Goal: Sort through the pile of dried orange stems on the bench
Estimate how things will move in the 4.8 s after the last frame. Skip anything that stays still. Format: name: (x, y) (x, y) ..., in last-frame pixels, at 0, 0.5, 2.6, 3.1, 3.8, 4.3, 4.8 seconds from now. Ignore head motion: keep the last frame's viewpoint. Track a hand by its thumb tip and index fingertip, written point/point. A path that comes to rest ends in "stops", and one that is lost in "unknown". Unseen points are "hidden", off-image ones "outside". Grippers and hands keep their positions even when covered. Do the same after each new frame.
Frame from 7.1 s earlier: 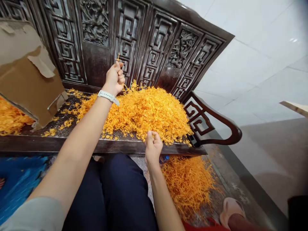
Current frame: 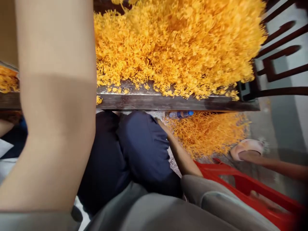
branched dried orange stem: hidden hidden hidden hidden (112, 8) (166, 8) (198, 18)

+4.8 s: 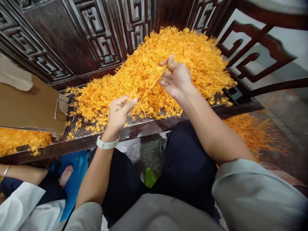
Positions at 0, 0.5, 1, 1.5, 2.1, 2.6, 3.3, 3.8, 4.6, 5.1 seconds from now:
branched dried orange stem: (152, 87) (145, 91) (137, 93) (137, 95) (139, 96) (127, 97) (137, 93) (143, 114) (132, 109) (136, 94)
left hand: (141, 100)/(127, 112) (120, 88)/(122, 97) (105, 88)/(107, 95) (105, 88)/(112, 90) (112, 90)/(110, 95) (123, 87)/(124, 96) (147, 107)/(135, 111) (141, 106)/(132, 119) (131, 105)/(124, 116) (134, 102)/(126, 113)
right hand: (167, 43)/(159, 67) (166, 41)/(161, 63) (160, 52)/(157, 73) (156, 57)/(154, 73) (157, 62)/(152, 72) (123, 89)/(128, 92) (136, 73)/(142, 72) (167, 45)/(161, 56) (128, 83)/(131, 68) (143, 61)/(147, 71)

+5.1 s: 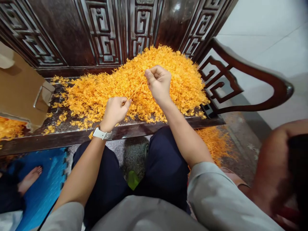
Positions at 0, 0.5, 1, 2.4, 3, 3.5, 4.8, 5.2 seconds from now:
branched dried orange stem: (135, 94) (123, 100) (128, 100) (114, 96) (122, 95) (102, 89) (121, 93) (122, 91)
left hand: (131, 101)/(122, 109) (124, 95)/(121, 104) (129, 92)/(122, 104) (111, 87)/(111, 98) (120, 87)/(121, 96) (97, 77)/(102, 86) (119, 80)/(123, 88) (120, 82)/(120, 92)
right hand: (147, 66)/(147, 76) (162, 68)/(166, 60) (127, 98)/(131, 100) (127, 95)/(129, 99) (132, 98)/(132, 100) (149, 71)/(155, 63) (133, 72)/(127, 82) (127, 85)/(133, 90)

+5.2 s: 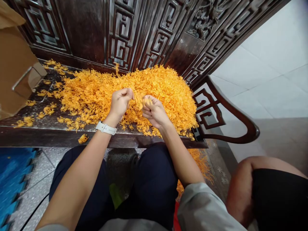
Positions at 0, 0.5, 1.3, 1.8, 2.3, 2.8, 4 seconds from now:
branched dried orange stem: (134, 100) (115, 97) (128, 105) (123, 97) (130, 109) (93, 95) (105, 99)
left hand: (133, 90)/(130, 100) (117, 75)/(117, 89) (125, 92)/(121, 96) (125, 87)/(122, 94) (129, 100)/(127, 99) (89, 77)/(91, 87) (100, 84)/(101, 92)
right hand: (143, 96)/(145, 102) (162, 93)/(158, 87) (134, 141)/(146, 147) (166, 90)/(156, 91) (135, 135)/(131, 139) (171, 105)/(153, 103) (153, 96)/(131, 102)

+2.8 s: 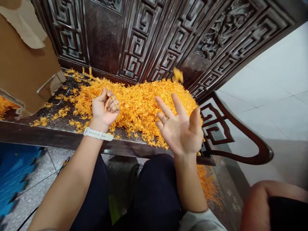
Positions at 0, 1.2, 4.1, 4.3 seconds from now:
branched dried orange stem: (108, 103) (117, 107) (253, 216) (236, 197)
left hand: (106, 87)/(107, 96) (114, 93)/(116, 101) unknown
right hand: (183, 119)/(164, 115) (165, 109)/(142, 113) (234, 201)/(239, 198) (238, 207)/(236, 201)

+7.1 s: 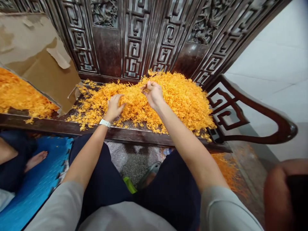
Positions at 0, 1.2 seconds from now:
dried orange stem with florets: (147, 83) (171, 56)
left hand: (127, 104)/(125, 96) (113, 104)/(114, 106)
right hand: (146, 80)/(147, 85) (179, 35)/(181, 45)

